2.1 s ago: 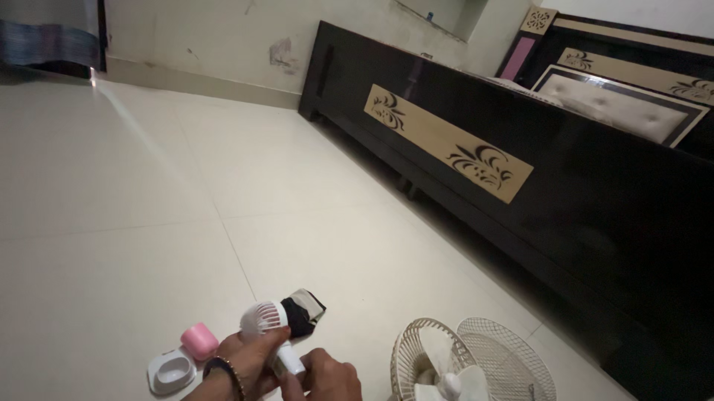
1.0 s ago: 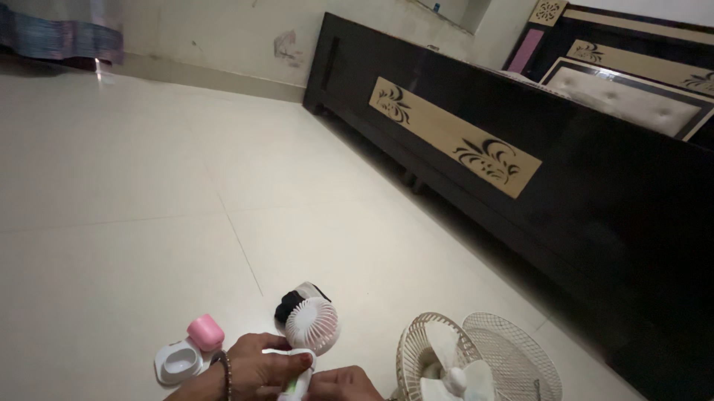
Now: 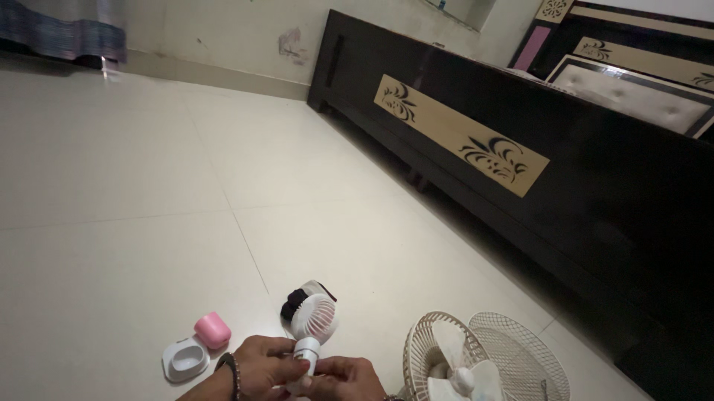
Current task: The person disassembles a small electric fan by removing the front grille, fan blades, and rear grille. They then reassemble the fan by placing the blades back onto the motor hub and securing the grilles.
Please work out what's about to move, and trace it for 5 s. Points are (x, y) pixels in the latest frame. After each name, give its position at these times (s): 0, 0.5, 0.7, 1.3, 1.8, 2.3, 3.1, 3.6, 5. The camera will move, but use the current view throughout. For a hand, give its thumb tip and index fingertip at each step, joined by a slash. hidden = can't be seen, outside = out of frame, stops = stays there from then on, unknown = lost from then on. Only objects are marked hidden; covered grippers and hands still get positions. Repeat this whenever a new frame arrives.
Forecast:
small white and pink handheld fan: (310, 336) (301, 328) (305, 329) (315, 323) (321, 302) (338, 299) (338, 308) (333, 312) (301, 339)
left hand: (304, 361)/(306, 352) (298, 359)/(302, 351) (300, 364)/(304, 351) (314, 356)/(314, 344) (317, 337)/(315, 329) (336, 333)/(330, 324) (325, 351)/(322, 331) (325, 355)/(338, 330) (288, 299)/(308, 307)
right hand: (311, 382)/(310, 374) (317, 384)/(322, 369) (314, 387)/(313, 370) (301, 365)/(322, 352) (307, 354)/(311, 351) (320, 348)/(324, 360) (332, 330)/(341, 340) (330, 346)/(344, 343) (307, 355)/(318, 315)

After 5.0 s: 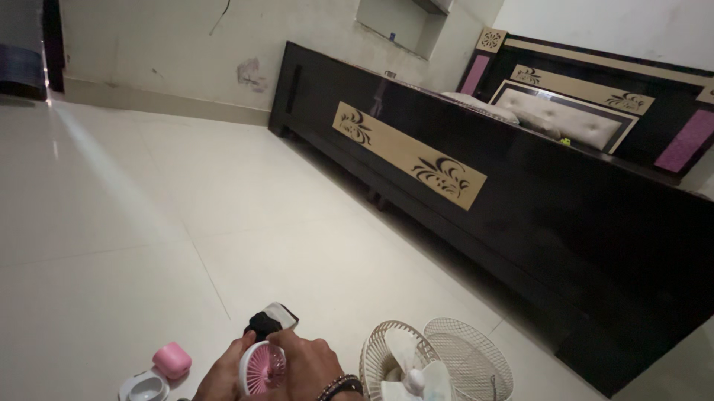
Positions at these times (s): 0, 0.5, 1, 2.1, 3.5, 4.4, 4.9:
small white and pink handheld fan: (261, 370) (260, 374) (261, 373) (268, 373) (296, 321) (395, 228) (387, 238)
left hand: (249, 330)/(269, 336) (249, 344)/(265, 345) (246, 339)/(264, 343) (252, 335)/(273, 339) (289, 272)/(302, 282) (400, 146)/(400, 175) (393, 168)/(405, 199)
right hand: (265, 385)/(277, 343) (253, 398)/(276, 343) (253, 394)/(279, 341) (282, 374)/(287, 366) (295, 274)/(313, 304) (438, 150)/(404, 174) (418, 171)/(407, 198)

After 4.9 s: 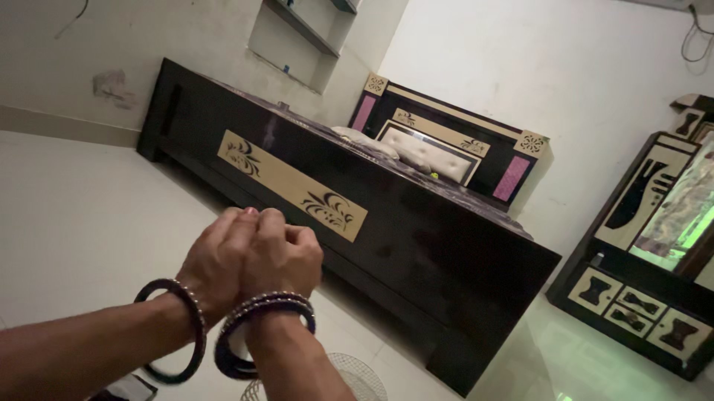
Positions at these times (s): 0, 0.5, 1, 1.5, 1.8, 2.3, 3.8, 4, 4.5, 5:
small white and pink handheld fan: (243, 273) (220, 307) (187, 340) (191, 337) (219, 323) (236, 295) (249, 329) (249, 327) (259, 326) (259, 326)
left hand: (250, 206)/(265, 234) (228, 244)/(232, 271) (233, 285)/(221, 295) (239, 294)/(232, 294) (247, 274)/(236, 277) (248, 254)/(234, 279) (265, 327)/(264, 291) (265, 323)/(261, 289) (273, 281)/(255, 297) (268, 281)/(254, 309)
right hand: (273, 210)/(266, 233) (250, 241)/(240, 271) (216, 310)/(217, 299) (221, 318)/(226, 307) (248, 299)/(248, 292) (200, 314)/(266, 266) (279, 283)/(262, 303) (281, 276)/(254, 304) (285, 279)/(267, 287) (285, 285)/(263, 296)

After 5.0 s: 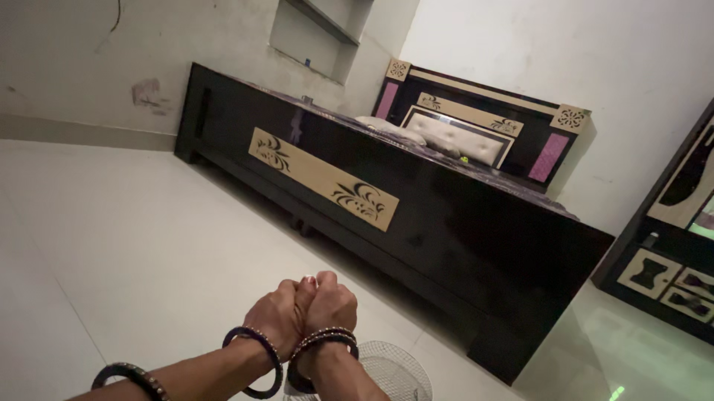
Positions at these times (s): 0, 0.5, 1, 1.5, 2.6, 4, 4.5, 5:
small white and pink handheld fan: (305, 317) (302, 329) (303, 334) (286, 354) (286, 354) (283, 352) (287, 343) (284, 342)
left hand: (311, 274)/(298, 301) (312, 276)/(301, 315) (298, 284)/(300, 306) (290, 337)/(286, 323) (270, 318)/(277, 297) (271, 349)/(291, 311) (284, 345)/(297, 306) (280, 334)/(284, 320)
right hand: (327, 277)/(307, 289) (326, 283)/(304, 301) (329, 289)/(304, 301) (323, 296)/(285, 318) (309, 300)/(307, 314) (305, 315)/(283, 323) (301, 307)/(298, 315) (287, 310)/(298, 317)

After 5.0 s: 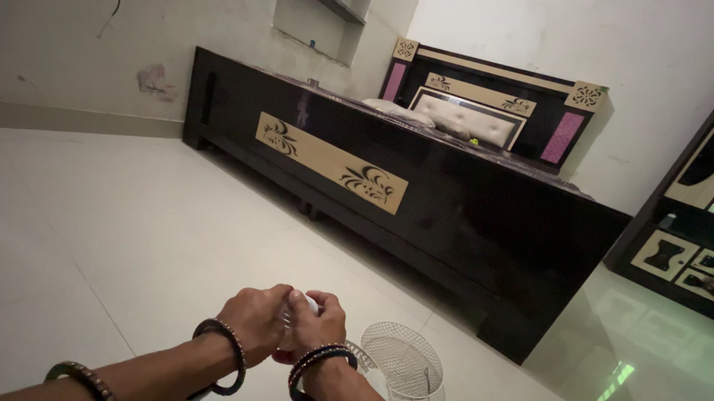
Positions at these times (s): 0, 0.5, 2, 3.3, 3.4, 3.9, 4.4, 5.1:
small white and pink handheld fan: (292, 321) (288, 317) (287, 336) (282, 327) (278, 328) (279, 334) (289, 345) (274, 333)
left hand: (288, 313)/(291, 299) (283, 310)/(288, 285) (302, 288)/(291, 308) (301, 331)/(281, 285) (300, 330)/(278, 283) (295, 307)/(268, 311) (281, 314)/(272, 329) (277, 306)/(262, 299)
right hand: (295, 290)/(306, 296) (303, 287)/(301, 292) (326, 269)/(293, 297) (315, 280)/(298, 303) (312, 277)/(293, 299) (311, 282)/(280, 325) (328, 304)/(297, 329) (257, 350)/(286, 298)

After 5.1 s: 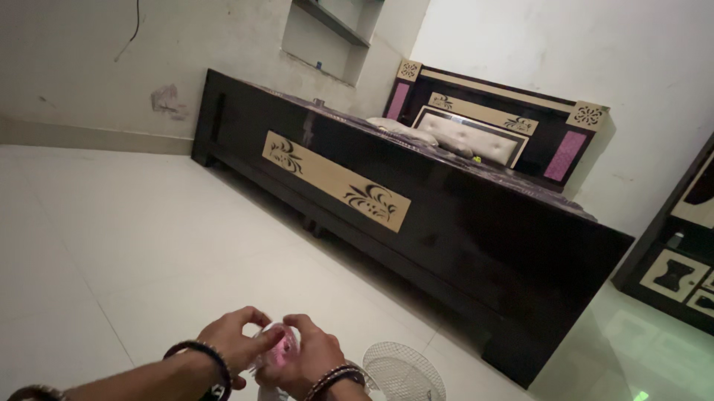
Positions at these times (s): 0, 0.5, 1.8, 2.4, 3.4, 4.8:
small white and pink handheld fan: (277, 356) (269, 341) (269, 345) (264, 316) (267, 331) (262, 324)
left hand: (280, 329)/(265, 322) (260, 307)/(283, 334) (255, 312)/(278, 342) (266, 324)/(272, 345) (273, 346)/(276, 357) (268, 341)/(272, 352)
right hand: (259, 374)/(289, 321) (256, 359)/(283, 308) (256, 341)/(290, 313) (253, 361)/(263, 364) (275, 370)/(275, 374) (268, 376)/(281, 375)

